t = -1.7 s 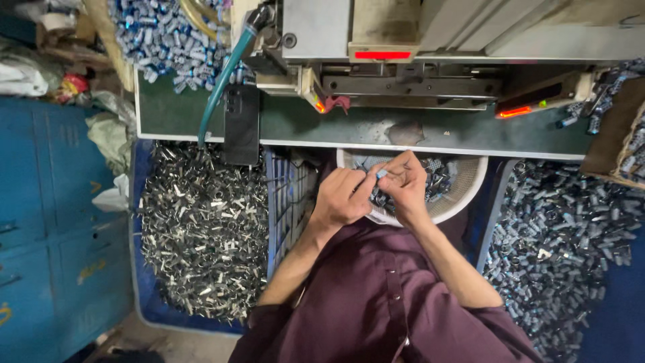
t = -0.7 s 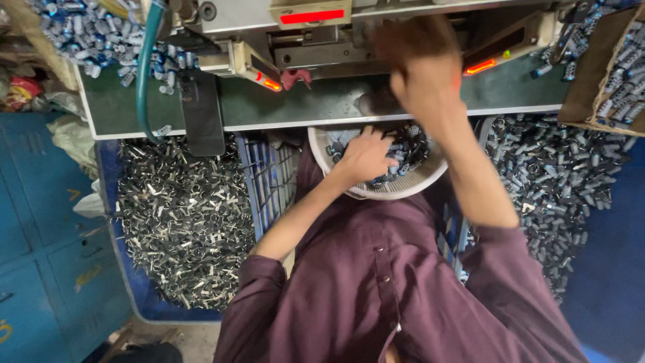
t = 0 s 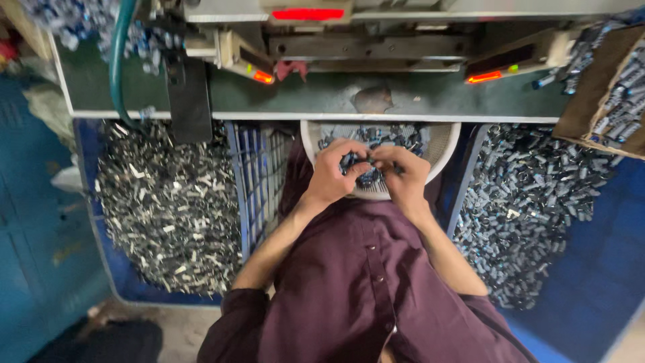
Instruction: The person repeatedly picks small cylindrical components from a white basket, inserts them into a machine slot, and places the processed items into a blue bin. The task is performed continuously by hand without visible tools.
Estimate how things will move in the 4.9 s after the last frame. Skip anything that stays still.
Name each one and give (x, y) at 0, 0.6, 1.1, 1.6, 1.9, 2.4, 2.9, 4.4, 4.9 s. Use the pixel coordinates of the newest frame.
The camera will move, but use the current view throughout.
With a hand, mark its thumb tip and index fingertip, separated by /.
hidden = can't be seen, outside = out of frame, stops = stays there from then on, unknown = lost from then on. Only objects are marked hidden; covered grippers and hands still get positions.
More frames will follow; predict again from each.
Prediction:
small blue-grey cylindrical component: (371, 155) (350, 154) hidden hidden hidden hidden hidden hidden hidden
small blue-grey cylindrical component: hidden hidden hidden hidden (358, 162) (386, 147) hidden hidden hidden
left hand: (366, 165)/(361, 155) (306, 174)/(310, 168) (303, 161)/(312, 170) (333, 158)/(338, 164) (361, 169)/(361, 160) (321, 199)/(329, 187) (320, 233)/(312, 220) (300, 186)/(301, 180) (284, 210)/(284, 216)
right hand: (381, 160)/(377, 152) (348, 155)/(357, 144) (374, 28)/(363, 20) (358, 154)/(360, 127) (370, 166)/(369, 156) (380, 151)/(392, 142) (385, 51)/(387, 23) (417, 112)/(425, 102) (379, 183)/(378, 181)

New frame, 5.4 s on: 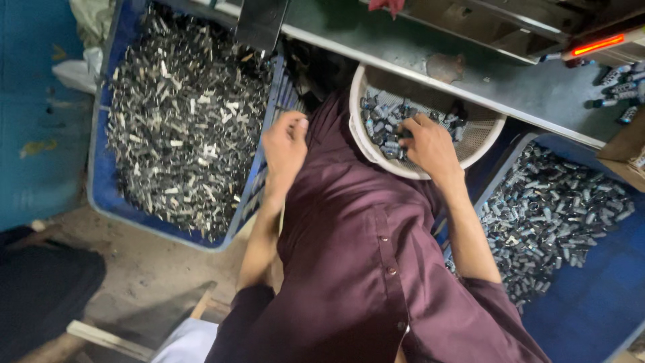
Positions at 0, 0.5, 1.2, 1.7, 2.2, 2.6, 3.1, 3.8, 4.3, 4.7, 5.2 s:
small blue-grey cylindrical component: hidden (429, 130) (417, 112) hidden hidden hidden hidden hidden hidden hidden hidden
small blue-grey cylindrical component: hidden hidden hidden hidden hidden (406, 107) (405, 113) outside hidden hidden hidden
bunch of small black metal clips: hidden hidden (392, 113) (359, 92) (361, 95) (379, 97) (387, 123) hidden hidden hidden hidden
left hand: (304, 123)/(302, 118) (419, 125)/(419, 114) (406, 113)/(411, 96) (375, 95)/(369, 79) (383, 106)/(373, 89) (391, 109)/(390, 87) (389, 126)/(397, 113) (343, 100)/(363, 100) (450, 128)/(451, 118) (472, 131)/(466, 123) (431, 127)/(441, 116)
right hand: (404, 141)/(403, 129) (430, 132)/(445, 128) (415, 123)/(434, 120) (505, 4)/outside (518, 4)/outside (406, 109)/(410, 97) (395, 124)/(411, 114) outside (530, 123)/(538, 116) (532, 152)/(539, 146) (442, 133)/(454, 126)

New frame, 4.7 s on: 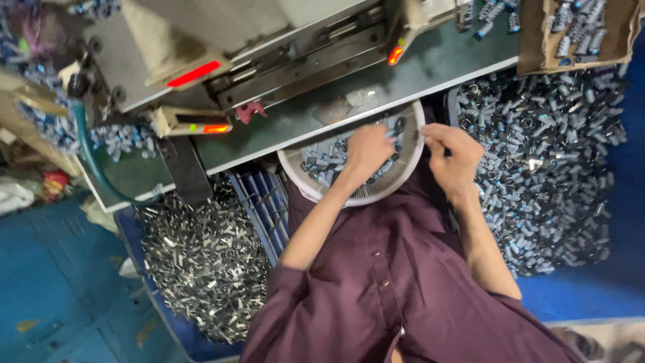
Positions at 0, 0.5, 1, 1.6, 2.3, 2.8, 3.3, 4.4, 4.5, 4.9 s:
small blue-grey cylindrical component: hidden (341, 163) (357, 155) (372, 127) (339, 175) (336, 168) hidden hidden hidden hidden
bunch of small black metal clips: hidden hidden (326, 174) (288, 200) (302, 183) (296, 175) (277, 196) (291, 179) (290, 177) (309, 181)
left hand: (394, 140)/(387, 136) (342, 170)/(340, 161) (341, 168)/(343, 160) (306, 188)/(298, 188) (326, 176)/(321, 172) (307, 179)/(303, 169) (252, 184)/(275, 196) (306, 172)/(301, 167) (306, 173)/(302, 169) (315, 183)/(317, 175)
right hand: (431, 135)/(427, 129) (354, 168)/(353, 162) (355, 157)/(355, 145) (367, 132)/(376, 125) (344, 174)/(353, 167) (334, 173)/(337, 159) (317, 45)/(303, 52) (322, 165)/(330, 152) (322, 165)/(331, 153) (339, 75)/(348, 66)

